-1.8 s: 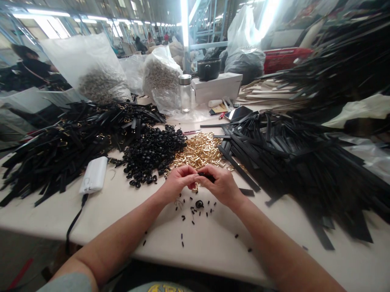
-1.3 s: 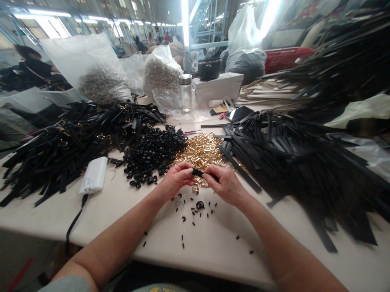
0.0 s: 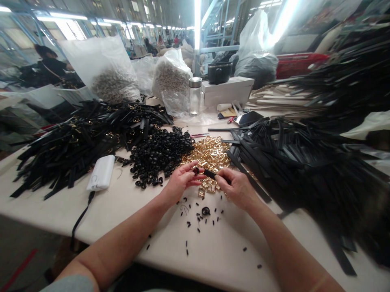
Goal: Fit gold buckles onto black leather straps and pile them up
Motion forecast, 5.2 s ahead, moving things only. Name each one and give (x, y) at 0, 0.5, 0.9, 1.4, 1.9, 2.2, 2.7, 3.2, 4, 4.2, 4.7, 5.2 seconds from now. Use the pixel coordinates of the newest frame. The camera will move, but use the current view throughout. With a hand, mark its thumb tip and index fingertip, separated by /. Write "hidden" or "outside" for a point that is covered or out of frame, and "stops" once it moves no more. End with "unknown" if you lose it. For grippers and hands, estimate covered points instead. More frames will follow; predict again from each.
black leather strap: (211, 174) (213, 179) (216, 182) (224, 176) (223, 177) (221, 179) (213, 182) (214, 180) (214, 174) (213, 174) (213, 181) (221, 177)
black keeper loop: (196, 171) (194, 172) (196, 174) (196, 197) hidden hidden hidden hidden hidden hidden hidden hidden
black keeper loop: (206, 212) (206, 212) (206, 212) (206, 212) (204, 207) (201, 180) (204, 179) (206, 177) (211, 173) (211, 173) (211, 180) hidden
left hand: (196, 174)/(199, 162) (203, 175)/(201, 168) (205, 178)/(203, 169) (204, 205)/(204, 205) (205, 215)/(205, 213) (207, 186)/(201, 186) (204, 178)/(199, 177) (208, 180)/(202, 177) (201, 191)/(199, 190) (203, 188)/(201, 185) (205, 180)/(198, 185) (202, 199)/(201, 194)
right hand: (217, 177)/(220, 185) (212, 181)/(212, 182) (207, 181)/(207, 180) (220, 174)/(220, 177) (217, 176)/(217, 177) (215, 177)/(215, 179) (208, 181)/(209, 183) (209, 179)/(208, 177) (216, 177)/(217, 181) (215, 177)/(216, 181) (207, 182)/(206, 177) (215, 176)/(216, 177)

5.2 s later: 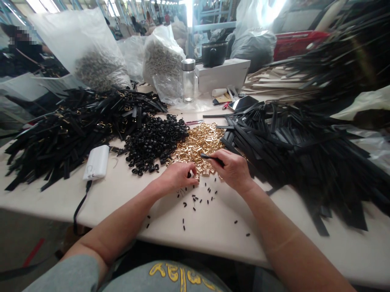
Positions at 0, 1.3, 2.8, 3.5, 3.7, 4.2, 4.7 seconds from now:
black leather strap: (214, 160) (213, 160) (212, 164) (212, 163) (210, 164) (208, 165) (210, 167)
gold buckle: (197, 176) (194, 167) (199, 159) (201, 159) (204, 161) (202, 162) (203, 164)
left hand: (197, 182)/(196, 177) (191, 167)/(195, 167) (196, 158)/(202, 151) (199, 159)/(202, 156) (203, 164)/(203, 157) (201, 163)/(197, 159) (204, 165)/(201, 162)
right hand: (209, 159)/(210, 161) (208, 161)/(209, 161) (203, 163)/(202, 164) (204, 162)/(206, 164) (205, 164)/(207, 166) (201, 166)/(203, 170) (202, 166)/(204, 170)

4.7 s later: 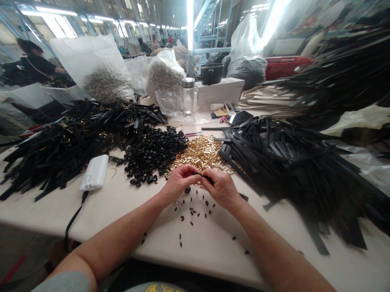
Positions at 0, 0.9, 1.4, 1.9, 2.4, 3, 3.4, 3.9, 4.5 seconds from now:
black leather strap: (207, 179) (200, 174) (200, 175) (199, 177) (199, 173) (200, 175) (203, 171) (201, 177) (206, 183)
gold buckle: (200, 176) (199, 174) (200, 175) (198, 177) (200, 175) (199, 175) (204, 171) (200, 177) (203, 184)
left hand: (202, 178)/(199, 174) (199, 172)/(196, 171) (198, 173)/(196, 171) (196, 174)/(195, 174) (198, 173)/(194, 174) (200, 174)/(195, 174) (197, 171)/(196, 171) (200, 180)/(204, 175) (202, 186)/(200, 185)
right hand: (199, 178)/(202, 182) (202, 178)/(204, 184) (202, 177)/(204, 184) (201, 179)/(202, 185) (202, 178)/(204, 182) (200, 178)/(202, 182) (206, 173)/(207, 178) (202, 178)/(208, 185) (208, 170)/(212, 176)

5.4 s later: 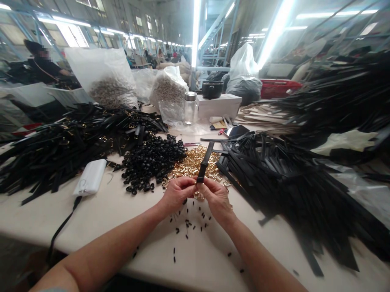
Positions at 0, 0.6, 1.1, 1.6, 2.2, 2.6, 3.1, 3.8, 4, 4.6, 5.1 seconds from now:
black leather strap: (205, 161) (203, 156) (197, 163) (191, 166) (190, 168) (189, 172) (189, 168) stops
gold buckle: (199, 185) (207, 184) (202, 183) (196, 185) (197, 188) (194, 192) (196, 188) stops
black keeper loop: (185, 201) (183, 202) (188, 186) (189, 181) (193, 182) (191, 188) (195, 184) stops
black keeper loop: (204, 165) (204, 164) (198, 168) (192, 171) (191, 172) (189, 175) (191, 172) stops
left hand: (200, 187)/(200, 190) (186, 198)/(184, 198) (190, 187)/(191, 186) (192, 180)/(189, 179) (192, 180)/(192, 178) (192, 183)/(191, 184) (194, 185)/(193, 183) (196, 189)/(196, 185) (197, 188)/(196, 185) (196, 184)/(195, 185) (198, 188)/(195, 186)
right hand: (198, 184)/(192, 179) (206, 177)/(202, 182) (199, 182)/(197, 187) (195, 186)/(192, 189) (196, 188)/(195, 194) (194, 192)/(194, 199) (195, 188)/(194, 193) stops

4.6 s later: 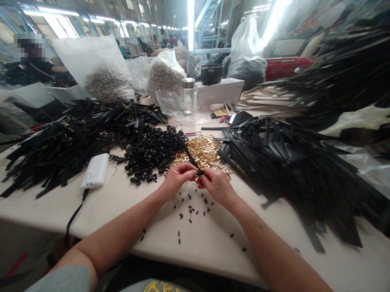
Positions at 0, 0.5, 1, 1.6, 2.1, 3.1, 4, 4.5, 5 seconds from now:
black leather strap: (190, 156) (190, 156) (192, 156) (193, 157) (191, 159) (191, 161) (203, 149) stops
gold buckle: (199, 176) (198, 176) (199, 176) hidden hidden (199, 179) (208, 168) stops
black keeper loop: (199, 172) (199, 172) (198, 171) (198, 172) (197, 177) (192, 168) (186, 165) stops
black keeper loop: (191, 159) (192, 160) (193, 161) (194, 162) hidden hidden (204, 152) stops
left hand: (198, 172)/(197, 172) (200, 175)/(197, 173) (201, 176)/(199, 175) (200, 176)/(197, 174) (200, 181)/(201, 175) (193, 166)/(190, 169) (185, 167)/(192, 156) (186, 164)/(192, 156) (185, 160)/(190, 158)
right hand: (199, 175)/(197, 179) (199, 176)/(196, 179) (196, 175)/(194, 178) (197, 176)/(194, 178) (201, 181)/(195, 182) (195, 179)/(195, 179) (203, 167)/(202, 168) (204, 168)/(202, 167) (203, 170)/(201, 170)

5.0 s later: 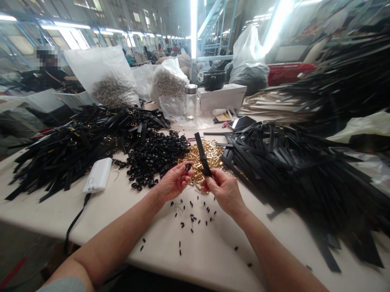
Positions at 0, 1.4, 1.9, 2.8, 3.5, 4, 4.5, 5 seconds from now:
black leather strap: (202, 155) (200, 158) (196, 162) stops
black keeper loop: (187, 168) (183, 166) (191, 172) (196, 174) (197, 177) (185, 164) (183, 166) (192, 175)
pink thread snips: (192, 140) (192, 140) (192, 140) (192, 140) (192, 140) (192, 140) (192, 138) (220, 165)
left hand: (186, 166)/(191, 163) (180, 159)/(184, 167) (188, 166)/(190, 173) (200, 180)/(198, 173) (201, 182)/(202, 176) (189, 168)/(189, 161) (188, 169)/(189, 163) (194, 180)/(196, 175)
right hand: (204, 176)/(203, 176) (204, 178)/(201, 179) (205, 182)/(194, 175) (200, 178)/(195, 178) (201, 178)/(201, 179) (192, 145)/(191, 145) (188, 126)/(194, 134) (226, 159)/(223, 164)

